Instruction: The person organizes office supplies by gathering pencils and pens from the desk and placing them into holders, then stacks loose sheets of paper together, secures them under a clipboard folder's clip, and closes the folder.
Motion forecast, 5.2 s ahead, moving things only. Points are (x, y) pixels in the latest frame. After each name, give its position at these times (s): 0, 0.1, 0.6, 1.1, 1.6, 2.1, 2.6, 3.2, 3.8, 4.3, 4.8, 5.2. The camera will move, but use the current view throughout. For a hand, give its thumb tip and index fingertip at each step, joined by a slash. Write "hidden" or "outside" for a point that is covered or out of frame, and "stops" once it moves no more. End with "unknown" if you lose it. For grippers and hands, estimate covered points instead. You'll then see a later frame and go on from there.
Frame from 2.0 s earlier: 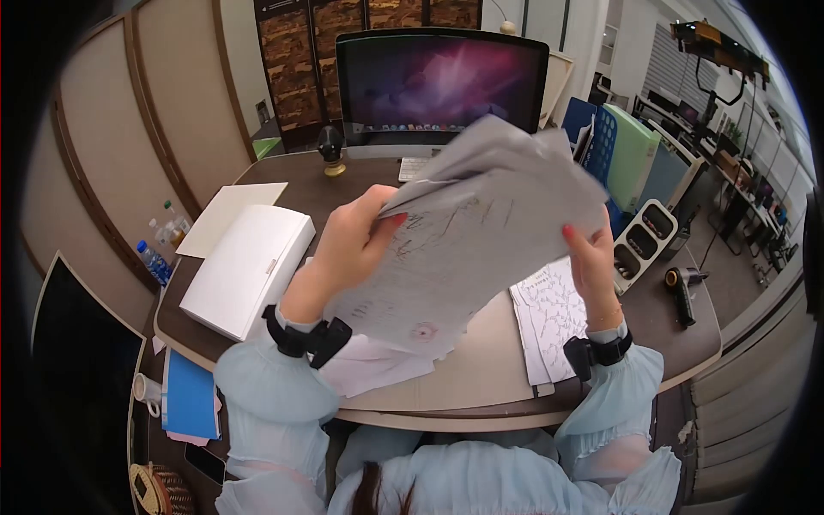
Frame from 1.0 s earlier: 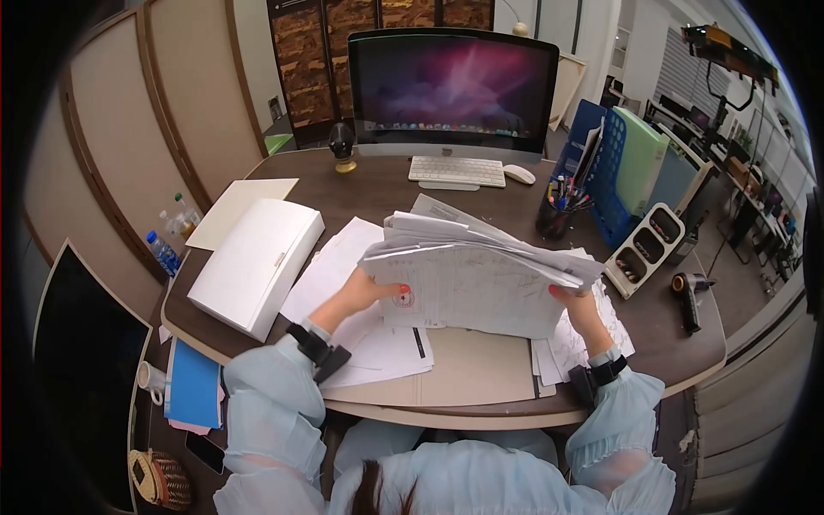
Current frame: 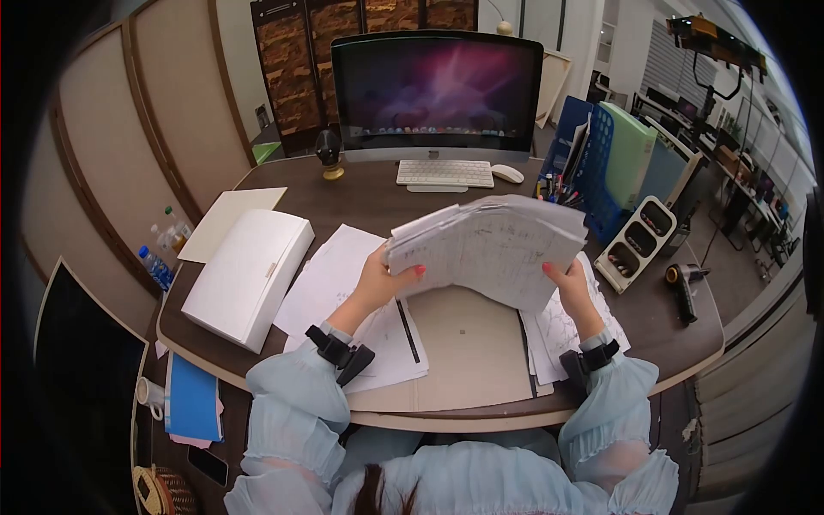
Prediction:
paper stack with red stamp: (487, 251) (481, 262) (548, 208) (531, 226) (524, 228) (592, 291) (485, 331) hidden hidden hidden hidden hidden
paper stack with colorful drawings: (348, 303) (348, 303) (348, 303) (366, 304) (395, 297) (483, 299) (390, 242) (515, 340) (544, 323) (500, 349) (426, 245) (408, 256)
paper stack with black handwriting: (566, 324) (566, 324) (566, 324) (566, 324) (566, 324) (566, 324) (566, 324) (566, 324) (566, 324) (566, 324) (556, 312) (561, 261)
left hand: (419, 268)/(418, 247) (410, 265)/(408, 245) (375, 279)/(363, 257) (409, 314)/(382, 296) (366, 289)/(369, 275) (386, 268)/(381, 254) (315, 229)/(310, 218) (473, 303)/(473, 293) (426, 310)/(431, 295) (416, 347)/(423, 334) (387, 274)/(401, 271) (387, 281)/(406, 278)
right hand: (545, 265)/(545, 250) (544, 270)/(545, 256) (617, 241)/(611, 231) (582, 262)/(573, 252) (577, 265)/(567, 256) (586, 279)/(573, 268) (542, 295)/(533, 291) (544, 284)/(536, 284) (546, 300)/(539, 282) (537, 290)/(529, 270) (591, 311)/(601, 299) (619, 270)/(615, 260)

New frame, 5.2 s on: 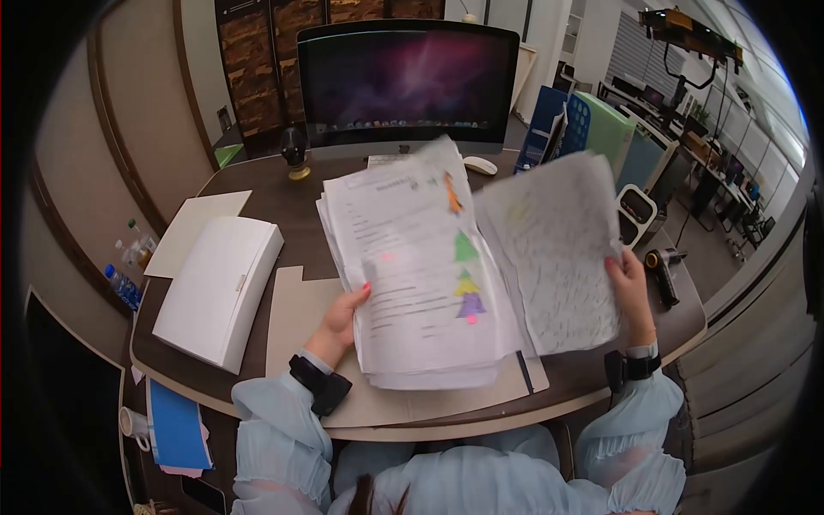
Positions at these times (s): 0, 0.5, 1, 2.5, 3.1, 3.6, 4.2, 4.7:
paper stack with colorful drawings: (415, 268) (341, 260) (433, 302) (446, 249) (446, 247) (449, 265) (454, 250) (460, 322)
paper stack with black handwriting: (551, 255) (444, 297) hidden hidden hidden hidden hidden hidden
left hand: (368, 286)/(388, 281) (343, 287)/(368, 277) (392, 308)/(386, 290) (398, 256)/(384, 229) (376, 217)/(345, 185) (488, 218)/(502, 172) (345, 279)/(374, 266) (404, 338)/(403, 317)
right hand: (609, 261)/(604, 251) (486, 291)/(479, 283) (472, 306)/(465, 291) (506, 236)/(511, 208) (517, 222)/(518, 193) (499, 221)/(495, 214) (535, 225)/(529, 216) (529, 303)/(519, 291)

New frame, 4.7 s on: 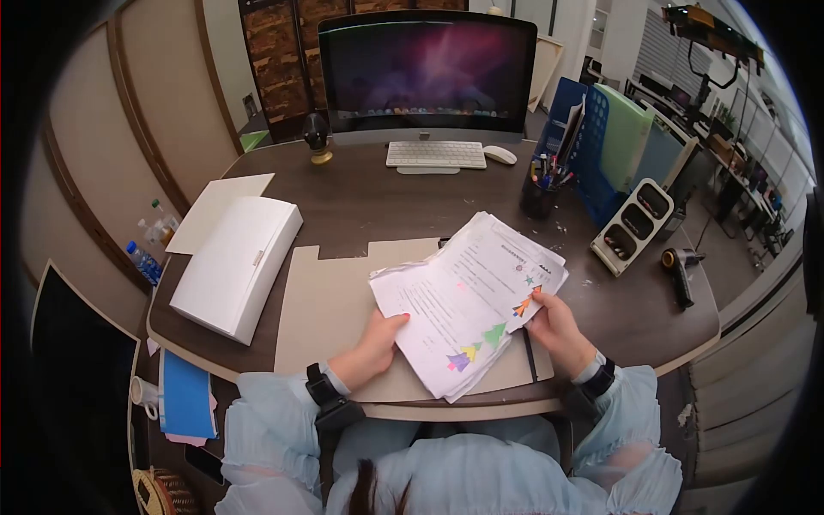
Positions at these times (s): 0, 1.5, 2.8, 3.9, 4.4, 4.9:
paper stack with colorful drawings: (466, 305) (448, 256) (447, 257) (452, 249) (451, 285) (491, 329)
left hand: (409, 317)/(411, 297) (370, 253)/(355, 224) (373, 256)/(365, 233) (374, 240)/(371, 233) (380, 292)/(391, 287) (409, 349)/(403, 326)
right hand: (537, 291)/(528, 279) (530, 258)/(533, 235) (524, 253)/(525, 234) (541, 226)/(536, 216) (527, 234)/(521, 228) (473, 268)/(474, 259)

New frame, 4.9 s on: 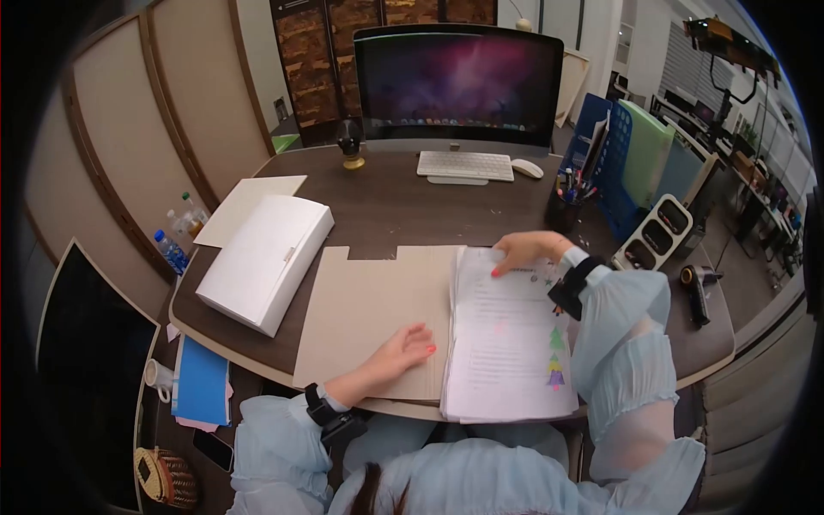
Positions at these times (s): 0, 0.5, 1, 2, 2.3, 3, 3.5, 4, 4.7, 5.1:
paper stack with colorful drawings: (511, 335) (495, 344) (495, 343) (492, 344) (494, 343) (494, 322) stops
beige clipboard folder: (431, 319) (431, 319) (431, 319) (458, 295) (455, 296) (451, 292) (450, 297) (451, 295) (422, 305) (414, 315)
left hand: (431, 349)/(427, 328) (449, 296)/(453, 284) (442, 274)/(433, 259) (492, 256)/(483, 248) (490, 250)/(480, 248) (488, 244)/(481, 246) (486, 253)/(479, 252) (469, 251)/(471, 240) (469, 281)/(473, 267) (469, 282)/(472, 268)
right hand: (497, 275)/(499, 267) (493, 277)/(495, 262) (519, 276)/(517, 269) (527, 271)/(519, 254) (525, 267)/(519, 245) (522, 251)/(521, 234) (520, 251)/(519, 235) (520, 251)/(518, 237) (492, 258)/(492, 252) (486, 256)/(488, 251)

